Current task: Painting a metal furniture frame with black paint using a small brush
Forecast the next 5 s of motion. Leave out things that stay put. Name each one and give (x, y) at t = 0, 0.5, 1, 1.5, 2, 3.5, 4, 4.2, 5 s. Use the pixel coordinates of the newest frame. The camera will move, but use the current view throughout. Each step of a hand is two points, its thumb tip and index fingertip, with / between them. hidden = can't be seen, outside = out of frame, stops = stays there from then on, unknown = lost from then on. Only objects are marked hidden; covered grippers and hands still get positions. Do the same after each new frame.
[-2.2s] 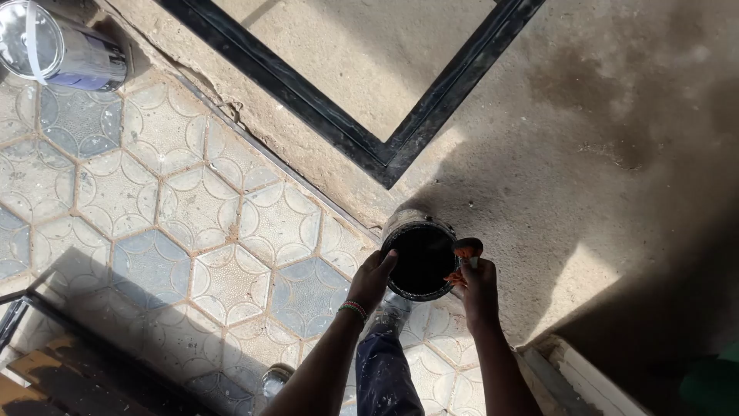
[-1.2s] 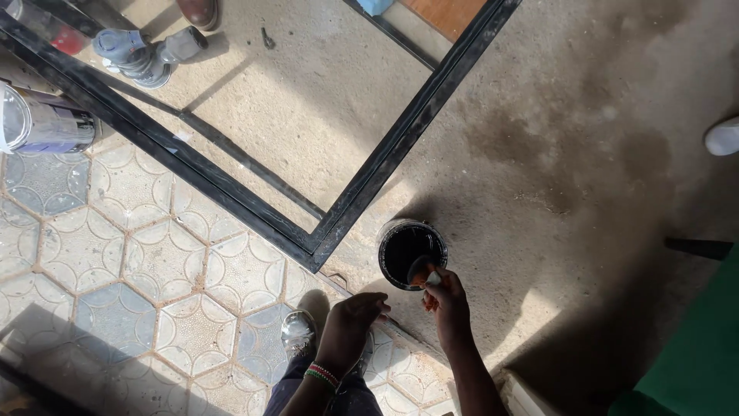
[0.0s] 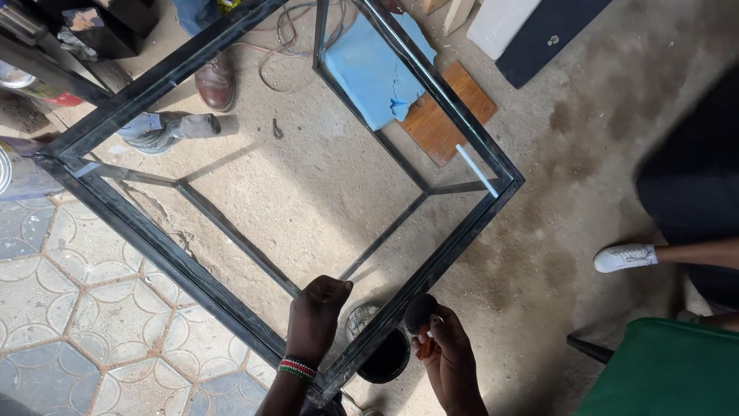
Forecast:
orange sponge paint applicator: (423, 321) (437, 292) (532, 182) (451, 269) (472, 251) (148, 256) outside (348, 410) (516, 169)
left hand: (350, 284)/(347, 297) (368, 277)/(367, 267) (398, 264)/(392, 255) (408, 300)/(402, 290) (310, 397)/(309, 386) outside outside outside (494, 216)/(486, 210)
right hand: (434, 318)/(425, 312) (446, 279)/(439, 276) (528, 181)/(529, 175) (453, 269)/(448, 262) (467, 251)/(467, 247) (154, 268)/(150, 262) outside (349, 407)/(339, 405) (515, 166)/(513, 160)

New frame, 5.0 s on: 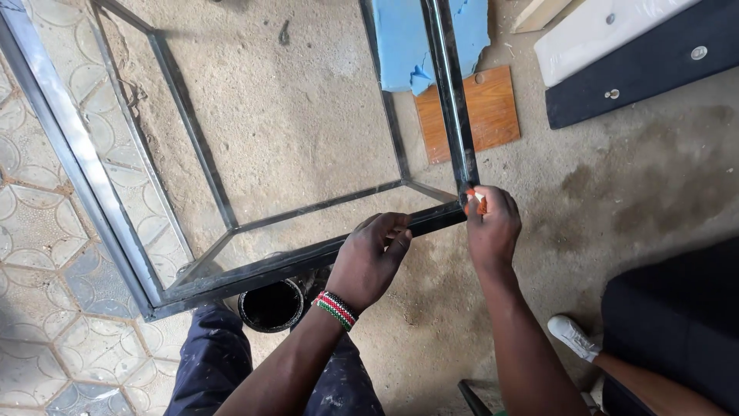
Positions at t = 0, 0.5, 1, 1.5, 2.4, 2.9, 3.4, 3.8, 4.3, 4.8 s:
orange sponge paint applicator: (475, 201) (477, 133) (363, 254) (114, 217) (74, 191) outside outside outside outside outside
left hand: (407, 233)/(408, 223) (395, 225)/(393, 217) (262, 221)/(272, 216) (57, 155)/(101, 166) (33, 183)/(119, 204) outside/(1, 120) outside outside outside outside
right hand: (475, 197)/(476, 190) (466, 140)/(473, 138) (356, 251)/(363, 245) (100, 219)/(127, 203) (69, 193)/(70, 182) outside outside outside outside outside

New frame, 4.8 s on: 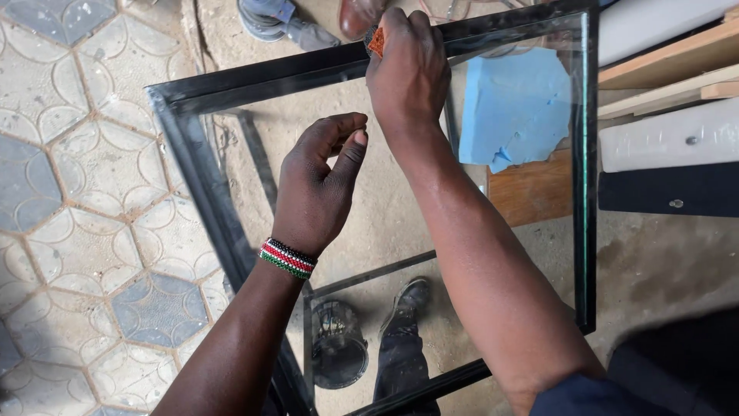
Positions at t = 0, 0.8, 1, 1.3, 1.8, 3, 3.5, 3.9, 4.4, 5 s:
orange sponge paint applicator: (376, 40) (583, 42) (590, 94) (593, 194) (600, 342) hidden outside outside outside (368, 373)
left hand: (361, 136)/(366, 121) (531, 141)/(510, 106) (546, 139)/(513, 107) (582, 201)/(574, 183) (566, 313)/(564, 301) outside outside outside outside/(331, 406) (333, 359)/(323, 354)
right hand: (382, 54)/(388, 35) (590, 34)/(594, 39) (586, 96)/(592, 89) (590, 194)/(593, 188) (601, 344)/(598, 337) outside outside outside outside/(390, 415) (370, 373)/(367, 372)

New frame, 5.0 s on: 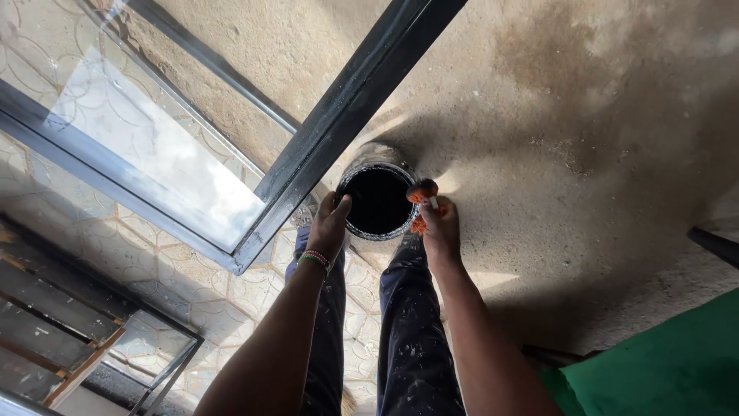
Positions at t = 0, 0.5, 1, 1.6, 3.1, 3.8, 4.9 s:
open can of black paint: (378, 196) (454, 169) (462, 172) stops
orange sponge paint applicator: (423, 200) (500, 190) (451, 173) (459, 155) (438, 166) (436, 173) (454, 169)
left hand: (351, 195)/(349, 200) (436, 166)/(428, 157) (449, 216)/(432, 190) (416, 175)/(413, 177) (393, 176)/(400, 174) (398, 178)/(404, 176) (406, 179)/(411, 180)
right hand: (421, 197)/(427, 201) (507, 186)/(507, 192) (454, 169)/(460, 160) (457, 146)/(465, 146) (441, 156)/(444, 162) (439, 167)/(445, 172) (459, 166)/(468, 170)

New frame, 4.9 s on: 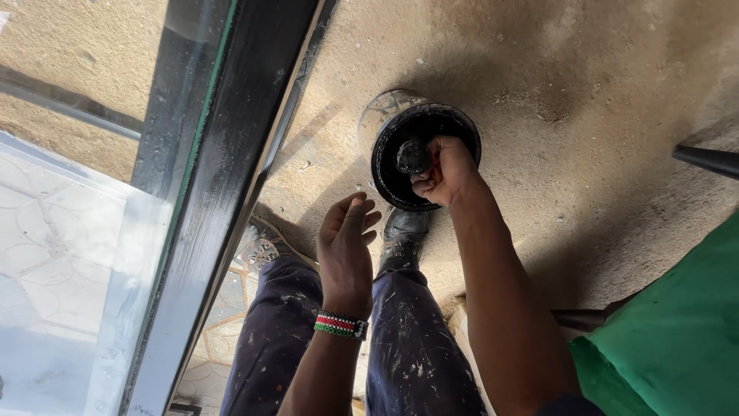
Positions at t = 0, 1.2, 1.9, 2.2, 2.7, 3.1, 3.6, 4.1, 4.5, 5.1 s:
orange sponge paint applicator: (416, 159) (395, 169) outside (49, 378) (120, 362) (42, 415) outside (205, 338) (269, 285) outside
left hand: (361, 200)/(367, 195) (332, 203)/(349, 200) outside outside outside outside outside/(5, 398) outside outside unknown
right hand: (422, 154)/(433, 156) (408, 160)/(415, 167) (33, 410)/(32, 415) (45, 374)/(31, 350) (120, 344)/(102, 338) (30, 390)/outside outside (216, 330)/(197, 287) (274, 269)/(276, 222) outside

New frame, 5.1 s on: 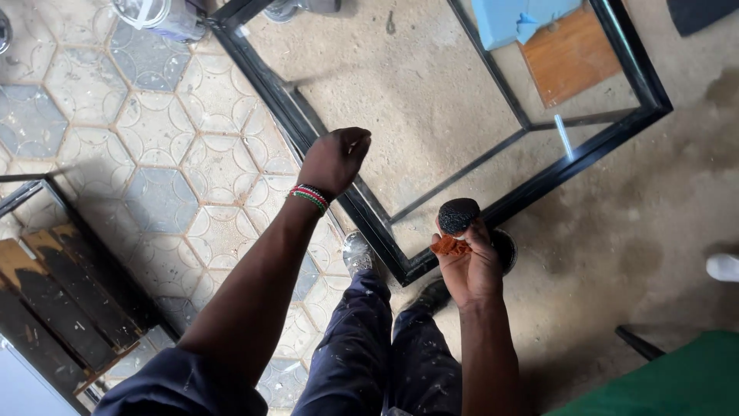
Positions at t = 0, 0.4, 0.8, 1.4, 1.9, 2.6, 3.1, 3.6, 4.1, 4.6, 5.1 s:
open can of black paint: (500, 251) (500, 251) (500, 251) (500, 251) (500, 251) (500, 251) (487, 250) (471, 296) (474, 317) stops
orange sponge paint applicator: (456, 224) (469, 233) (471, 232) (508, 239) (531, 243) (541, 283) (494, 262) (477, 310) (450, 325) (461, 301) (518, 312)
black metal frame table with glass top: (439, 98) (437, 83) (442, 69) (443, 94) (441, 97) (379, 126) (379, 126) (379, 126) (379, 126) (426, 93) (456, 122)
left hand: (368, 137)/(370, 136) (323, 178)/(331, 189) (331, 174)/(339, 183) (355, 199)/(366, 205) (371, 209)/(381, 213) (457, 305)/(460, 302) (475, 253)/(461, 240) (460, 293)/(452, 285) (399, 257)/(408, 248) (340, 208)/(378, 214) (393, 249)/(422, 254)
right hand: (466, 222)/(472, 217) (483, 225)/(486, 225) (486, 224)/(489, 221) (520, 230)/(524, 231) (544, 232)/(546, 229) (550, 279)/(549, 280) (500, 260)/(500, 257) (482, 309)/(486, 305) (461, 329)/(468, 317) (470, 305)/(477, 306) (522, 315)/(527, 318)

